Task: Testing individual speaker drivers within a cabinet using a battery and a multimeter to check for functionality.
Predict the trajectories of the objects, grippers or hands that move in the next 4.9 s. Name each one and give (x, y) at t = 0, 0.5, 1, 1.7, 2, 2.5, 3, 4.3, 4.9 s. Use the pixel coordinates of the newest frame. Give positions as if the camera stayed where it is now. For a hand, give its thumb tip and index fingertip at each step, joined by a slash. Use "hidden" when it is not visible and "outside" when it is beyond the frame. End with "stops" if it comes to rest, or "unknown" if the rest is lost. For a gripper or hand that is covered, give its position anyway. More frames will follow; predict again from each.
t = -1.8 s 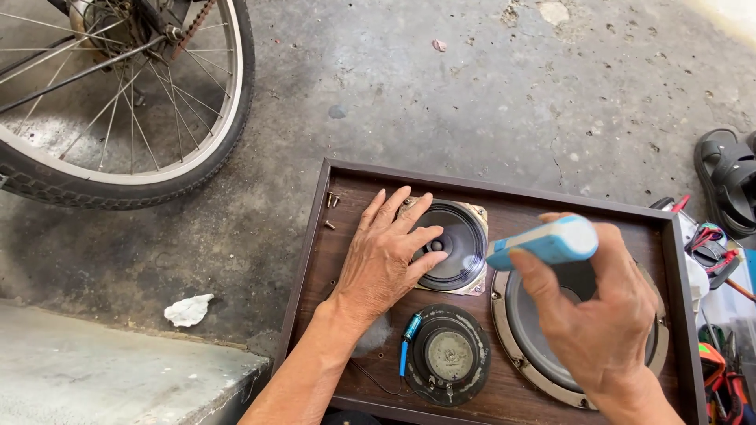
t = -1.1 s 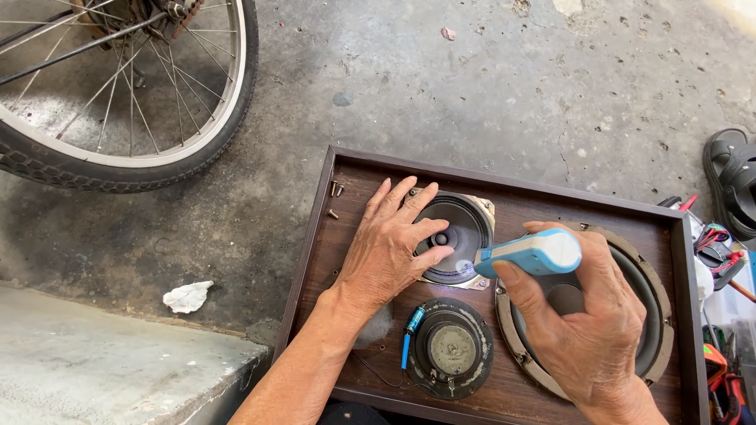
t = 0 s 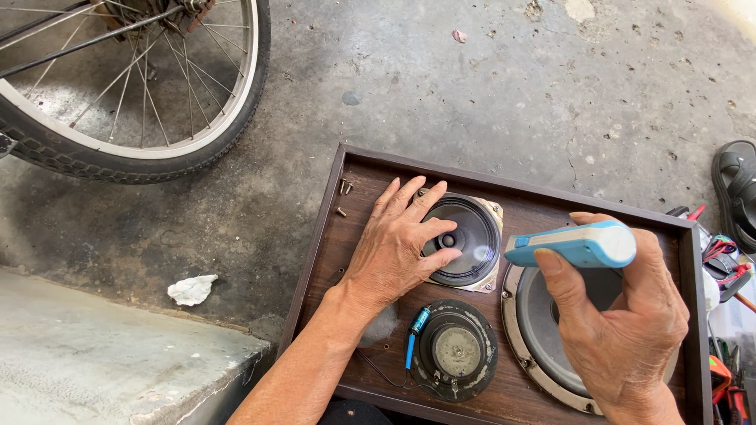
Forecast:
blue and white flashlight: (571, 246) (573, 242) (570, 245) (570, 244) (569, 245) (568, 247) (549, 259) (524, 261) (524, 264)
left hand: (455, 253)/(452, 228) (456, 252)/(452, 228) (455, 253)/(452, 228) (455, 254)/(451, 227) (456, 253)/(451, 228) (455, 254)/(448, 229) (455, 253)/(447, 229) (384, 219)/(401, 184) (392, 243)/(426, 195)
right hand: (549, 248)/(585, 224) (551, 243)/(590, 222) (547, 245)/(583, 224) (547, 245)/(584, 223) (548, 245)/(583, 223) (544, 249)/(580, 227) (525, 263)/(558, 236) (510, 281)/(542, 239) (512, 280)/(541, 244)

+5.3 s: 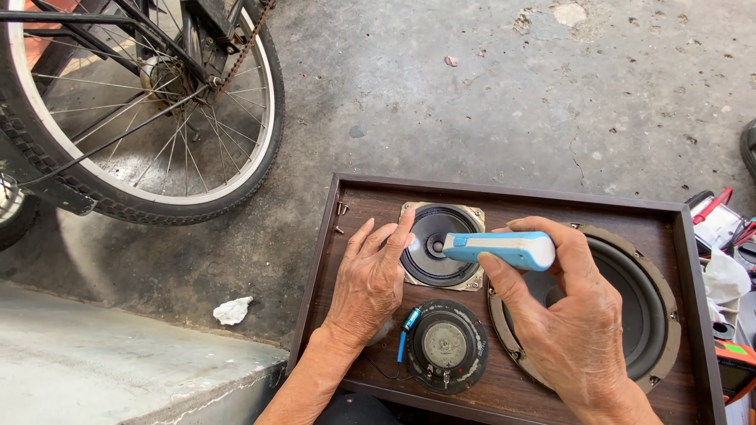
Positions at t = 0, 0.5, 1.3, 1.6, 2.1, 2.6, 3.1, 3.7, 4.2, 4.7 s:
blue and white flashlight: (500, 249) (547, 264) (597, 257) (664, 246) (656, 238) (600, 258) (496, 259) (440, 267) (419, 279) (277, 285)
left hand: (386, 255)/(408, 213) (382, 273)/(414, 231) (412, 281)/(430, 233) (414, 278)/(426, 225) (442, 264)/(453, 209) (447, 266)/(460, 213) (445, 268)/(460, 216) (445, 267)/(461, 218) (439, 263)/(459, 215) (434, 256)/(453, 203)
right hand: (489, 263)/(514, 230) (505, 262)/(533, 228) (527, 254)/(558, 220) (556, 241)/(593, 209) (547, 245)/(580, 215) (540, 257)/(580, 227) (544, 251)/(590, 228) (563, 241)/(604, 232) (516, 263)/(555, 246) (517, 257)/(549, 245)

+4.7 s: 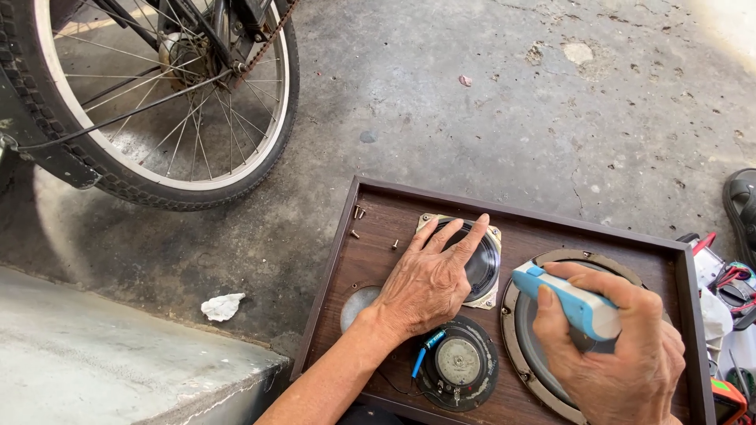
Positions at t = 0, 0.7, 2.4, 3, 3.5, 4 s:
blue and white flashlight: (566, 300) (614, 274) outside outside stops
blue capacitor with lead: (433, 340) (433, 340) (433, 340) (410, 323) (422, 325) (399, 328)
round black tweeter with metal magnet: (457, 362) (457, 362) (457, 362) (457, 362) (457, 362) (442, 354)
left hand: (454, 270)/(484, 220) (484, 228)/(484, 196) outside/(323, 390) (395, 337)/(397, 315) (408, 338)/(414, 331) (395, 354)/(393, 323)
right hand: (552, 280)/(589, 272) (585, 266)/(626, 258) outside unknown

